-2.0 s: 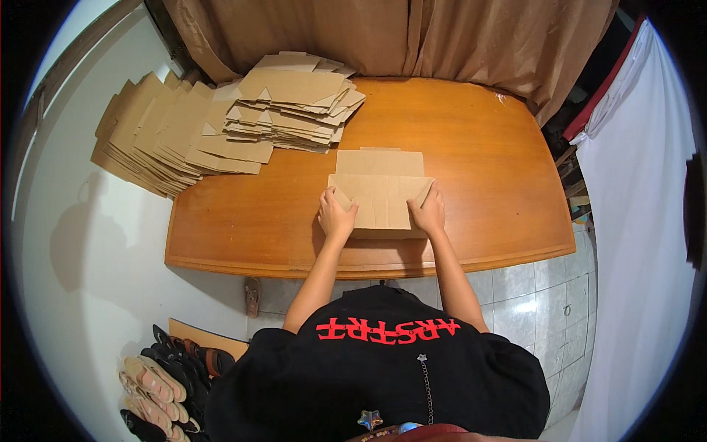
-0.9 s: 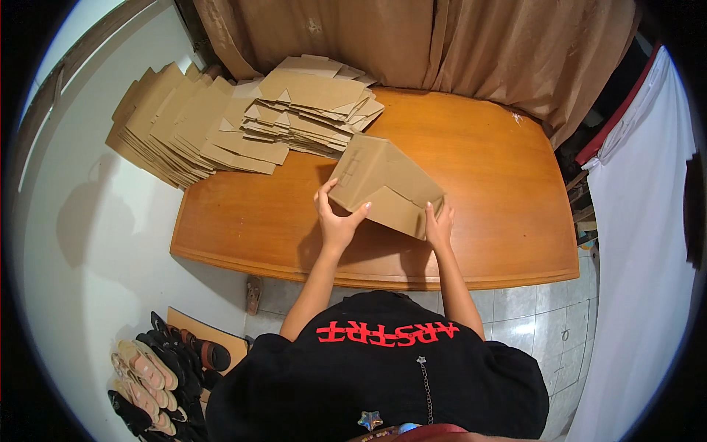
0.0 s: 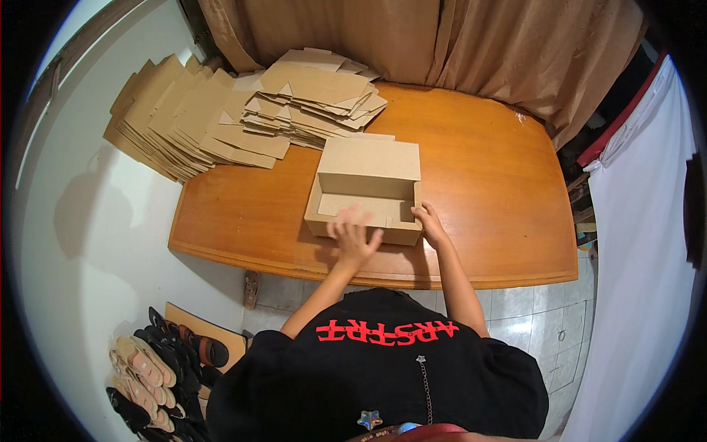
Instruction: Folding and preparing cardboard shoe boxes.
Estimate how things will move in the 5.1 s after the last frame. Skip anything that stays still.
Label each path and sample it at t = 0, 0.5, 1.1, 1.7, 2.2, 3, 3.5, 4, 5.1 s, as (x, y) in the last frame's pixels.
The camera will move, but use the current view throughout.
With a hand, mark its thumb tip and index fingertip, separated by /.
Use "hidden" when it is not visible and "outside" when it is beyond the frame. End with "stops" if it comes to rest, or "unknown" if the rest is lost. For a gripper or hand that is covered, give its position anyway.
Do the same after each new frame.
brown cardboard shoe box: (366, 199) (373, 198) (372, 208) (376, 203) (373, 198) (328, 215) (177, 139) hidden hidden
left hand: (378, 234)/(365, 216) (340, 218)/(318, 198) (346, 224)/(316, 204) (351, 223)/(324, 206) (350, 219)/(330, 207) (351, 248)/(325, 238) (236, 244)/(164, 211) unknown
right hand: (411, 209)/(417, 203) (419, 180)/(431, 173) (446, 193)/(432, 188) (405, 228)/(415, 216) (399, 232)/(409, 218) (372, 246)/(373, 214) (247, 205)/(252, 153) unknown

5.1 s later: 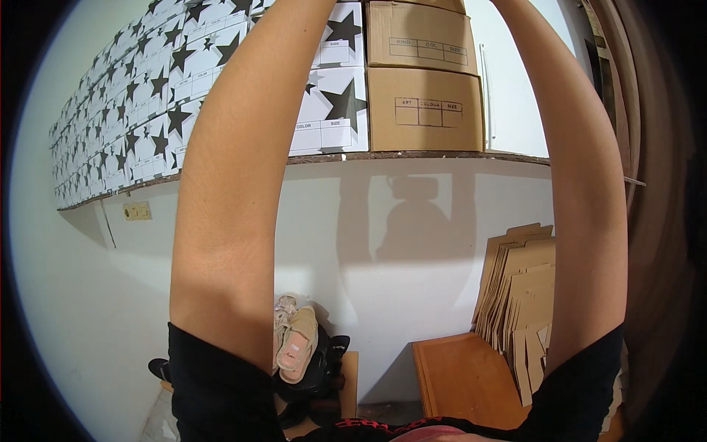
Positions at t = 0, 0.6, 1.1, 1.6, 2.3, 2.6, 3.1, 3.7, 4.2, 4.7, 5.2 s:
brown cardboard shoe box: (606, 377) (606, 377) (606, 377) (606, 377) (606, 377) (604, 375) (604, 381) (601, 410) hidden hidden hidden
right hand: outside outside (496, 10)/outside (644, 254)/(650, 217) (592, 439)/(605, 426) (587, 427)/(595, 419) (591, 421)/(593, 421) outside/(583, 440) unknown

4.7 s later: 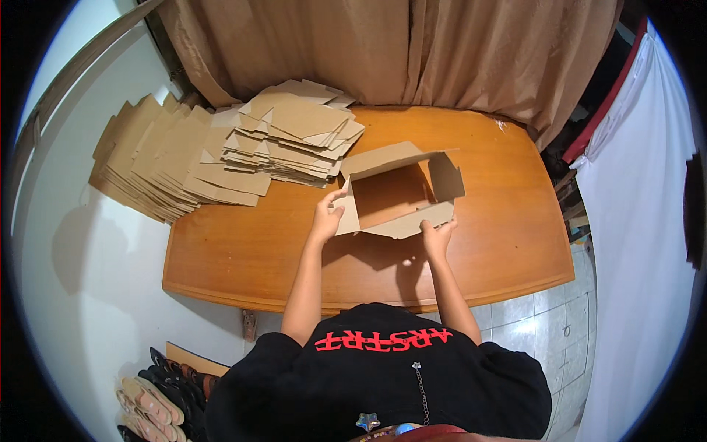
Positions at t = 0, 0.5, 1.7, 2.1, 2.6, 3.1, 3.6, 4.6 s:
brown cardboard shoe box: (395, 193) (387, 205) (385, 224) (382, 218) (381, 218) (376, 224) (379, 225) (373, 220)
left hand: (344, 210)/(348, 193) (334, 223)/(331, 204) (355, 258)/(318, 216) (357, 256)/(339, 221) (359, 258)/(336, 215) (360, 254)/(333, 202) (376, 252)/(364, 215) (344, 230)/(333, 214)
right hand: (427, 222)/(453, 212) (442, 198)/(459, 195) (444, 220)/(439, 228) (441, 208)/(466, 193) (429, 192)/(440, 166) (420, 224)/(421, 204) (456, 206)/(453, 206) (398, 222)/(423, 197)

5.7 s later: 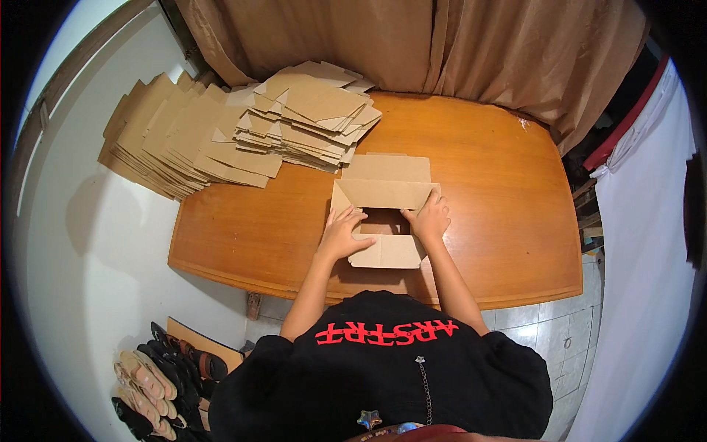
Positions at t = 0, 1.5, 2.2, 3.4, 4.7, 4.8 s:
brown cardboard shoe box: (386, 215) (384, 210) (402, 187) (386, 189) (395, 198) (394, 202)
left hand: (372, 244)/(363, 217) (344, 212)/(330, 211) (374, 203)/(355, 179) (356, 206)/(336, 188) (370, 209)/(335, 195) (363, 208)/(328, 196)
right hand: (405, 212)/(437, 192) (417, 206)/(439, 190) (443, 206)/(459, 198) (440, 200)/(451, 198) (415, 233)/(421, 222) (407, 243)/(414, 231)

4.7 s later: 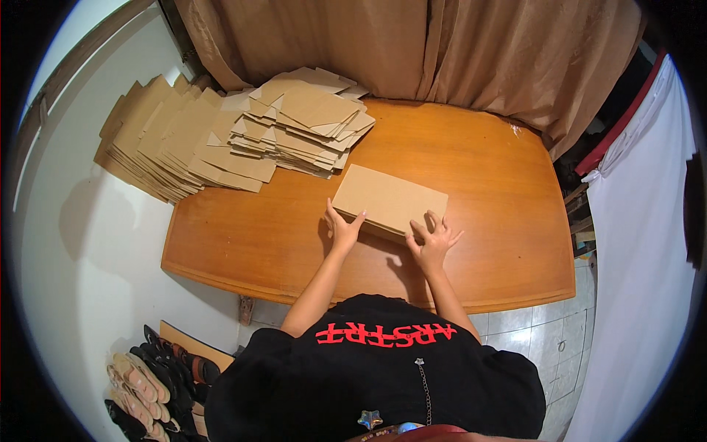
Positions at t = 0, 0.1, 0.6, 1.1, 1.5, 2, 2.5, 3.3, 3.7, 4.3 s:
brown cardboard shoe box: (389, 203) (388, 207) (375, 216) (302, 226) (142, 134) hidden hidden hidden hidden hidden
left hand: (364, 214)/(329, 199) (357, 213)/(322, 200) (360, 237)/(341, 237) (318, 268)/(286, 250) (195, 246)/(130, 215) unknown
right hand: (408, 238)/(415, 226) (400, 248)/(408, 236) (421, 224)/(434, 206) (346, 262)/(347, 227) (210, 204)/(214, 139) unknown

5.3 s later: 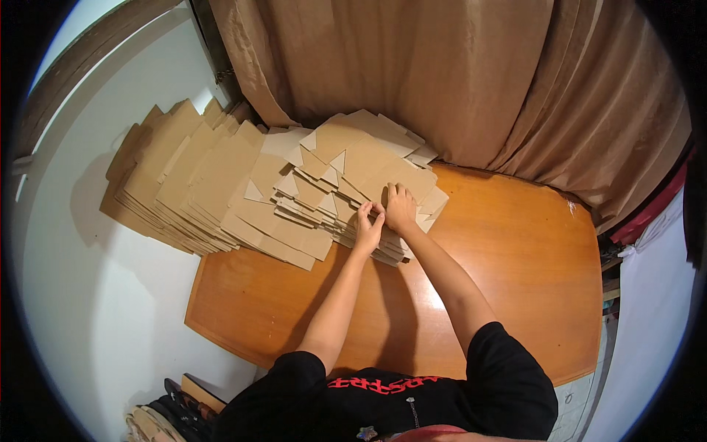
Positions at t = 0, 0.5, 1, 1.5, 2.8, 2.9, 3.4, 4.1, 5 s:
brown cardboard shoe box: (370, 164) (377, 158) (396, 163) (461, 241) (472, 302) (470, 308) (455, 308) (444, 306) (446, 314)
left hand: (384, 213)/(370, 202) (383, 211)/(372, 200) (419, 223)/(405, 215) (460, 309)/(439, 269) (442, 322)/(450, 315) (439, 325)/(451, 315) (402, 318)/(417, 309) (392, 299)/(386, 295) (417, 351)/(405, 307)
right hand: (381, 204)/(394, 186) (395, 187)/(400, 186) (441, 236)/(436, 237) (469, 308)/(454, 307) (491, 327)/(510, 305) (498, 314)/(526, 299) (514, 310)/(515, 299) (506, 319)/(508, 313) (504, 320)/(522, 317)

